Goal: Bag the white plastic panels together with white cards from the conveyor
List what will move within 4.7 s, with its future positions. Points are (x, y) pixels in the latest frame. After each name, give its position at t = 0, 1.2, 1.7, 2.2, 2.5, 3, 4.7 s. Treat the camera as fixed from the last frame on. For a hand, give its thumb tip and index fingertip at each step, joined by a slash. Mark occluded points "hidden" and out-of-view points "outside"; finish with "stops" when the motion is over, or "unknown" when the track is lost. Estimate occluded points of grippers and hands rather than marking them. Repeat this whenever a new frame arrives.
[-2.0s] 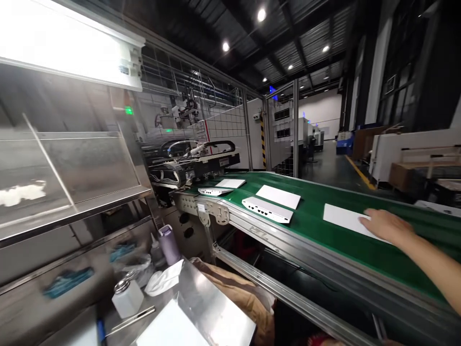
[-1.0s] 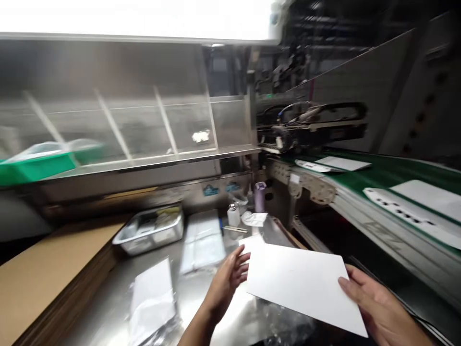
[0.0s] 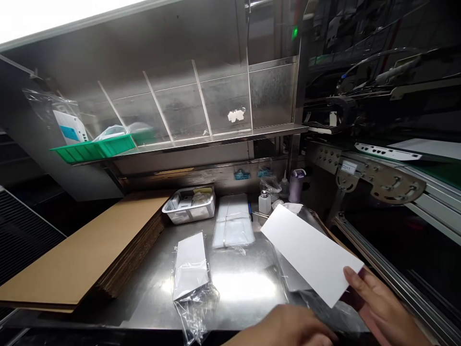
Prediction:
white plastic panel: (310, 253) (294, 251) (293, 248) (310, 246) (318, 244) (323, 246) (283, 240)
clear plastic bag: hidden hidden hidden (238, 219) (239, 214) (238, 215) (244, 231)
left hand: outside (276, 293)/(271, 261) (278, 292)/(273, 258) (246, 229)/(242, 232) (243, 233)/(238, 233) (243, 233)/(237, 234) (246, 216)/(247, 222)
right hand: (344, 268)/(334, 257) (297, 292)/(281, 270) (296, 288)/(281, 265) unknown

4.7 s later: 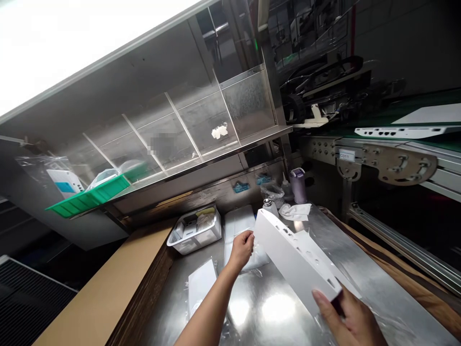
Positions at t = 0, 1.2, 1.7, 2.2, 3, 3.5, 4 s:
white plastic panel: (295, 259) (326, 252) (317, 272) (311, 262) (307, 246) stops
clear plastic bag: (254, 252) (328, 264) (320, 280) (316, 271) (309, 250) stops
right hand: (317, 293)/(314, 277) (333, 278)/(341, 291) (352, 330)/(328, 306) (357, 302)/(338, 264) unknown

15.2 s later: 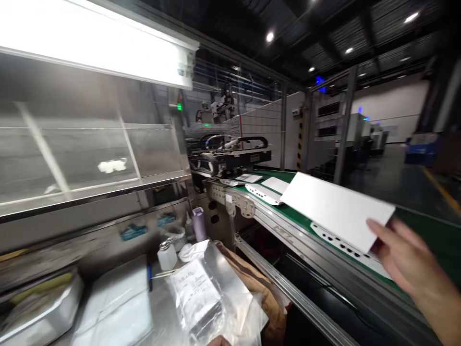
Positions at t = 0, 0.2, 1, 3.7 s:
clear plastic bag: hidden (233, 336) outside hidden
white plastic panel: (337, 210) (278, 263) (210, 318) hidden
right hand: (362, 222)/(359, 213) (303, 284)/(298, 268) outside unknown

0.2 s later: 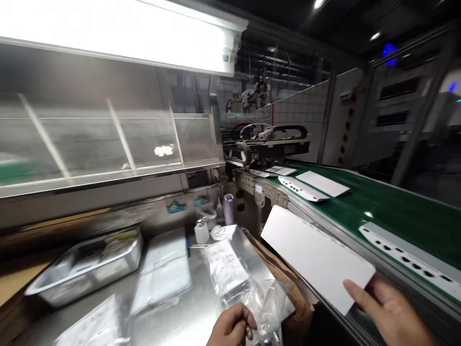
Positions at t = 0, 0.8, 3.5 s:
clear plastic bag: (265, 308) (236, 343) hidden
white plastic panel: (316, 256) (246, 286) hidden
left hand: (249, 325)/(254, 329) (228, 331)/(239, 316) unknown
right hand: (346, 282)/(340, 265) (248, 345)/(236, 310) unknown

